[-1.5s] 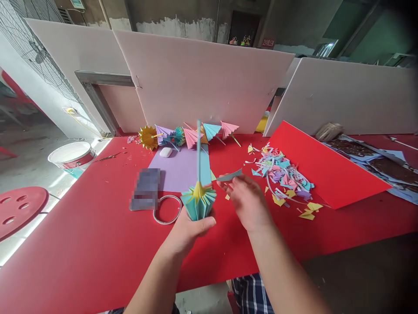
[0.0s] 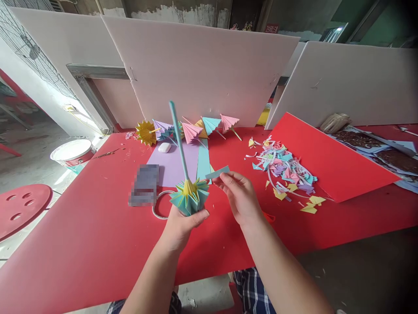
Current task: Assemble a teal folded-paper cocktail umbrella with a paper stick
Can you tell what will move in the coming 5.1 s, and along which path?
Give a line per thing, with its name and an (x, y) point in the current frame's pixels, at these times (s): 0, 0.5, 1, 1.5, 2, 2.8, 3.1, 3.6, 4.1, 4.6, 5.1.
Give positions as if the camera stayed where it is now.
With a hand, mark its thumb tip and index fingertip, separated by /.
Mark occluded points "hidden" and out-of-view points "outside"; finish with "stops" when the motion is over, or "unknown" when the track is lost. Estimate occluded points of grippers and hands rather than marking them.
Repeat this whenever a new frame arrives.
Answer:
teal folded-paper umbrella with paper stick: (189, 193) (193, 199) (198, 185) (203, 186) (204, 191) (197, 195) (197, 189) (188, 181) (173, 197) (159, 209) (164, 213)
small light-blue paper strip: (217, 173) (250, 166) (222, 211) (220, 217) (236, 200) (234, 191) (219, 216) (220, 212) (205, 225) (198, 218) (199, 204)
left hand: (211, 209)/(206, 184) (192, 208)/(192, 187) (212, 200)/(211, 201) (218, 203)/(212, 201) (206, 202)/(203, 192) (176, 186)/(200, 178) (176, 175)/(204, 167) (147, 183)/(174, 168) (125, 178)/(161, 166) (151, 183)/(152, 187) (159, 187)/(157, 192)
right hand: (222, 173)/(220, 176) (252, 167)/(252, 173) (224, 207)/(224, 214) (222, 213)/(224, 222) (239, 195)/(238, 201) (237, 190)/(236, 193) (221, 215)/(221, 217) (219, 207)/(221, 214) (204, 221)/(206, 228) (199, 214)/(199, 217) (200, 206)/(199, 208)

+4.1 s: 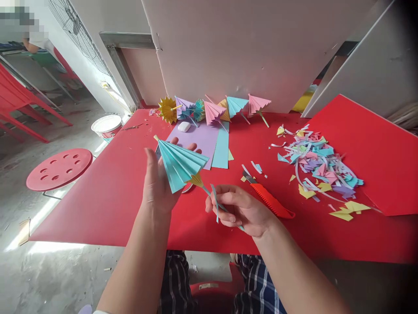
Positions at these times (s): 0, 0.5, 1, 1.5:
teal folded-paper umbrella with paper stick: (187, 169) (173, 179) (177, 184) (178, 185)
small light-blue paper strip: (216, 202) (209, 195) (212, 182) (211, 182)
left hand: (143, 142)/(178, 139) (167, 153)/(167, 157) (174, 157)/(172, 162) (173, 160)/(171, 163)
right hand: (215, 198)/(216, 206) (211, 191)/(211, 194) (213, 184)/(212, 187) (214, 185)/(210, 189)

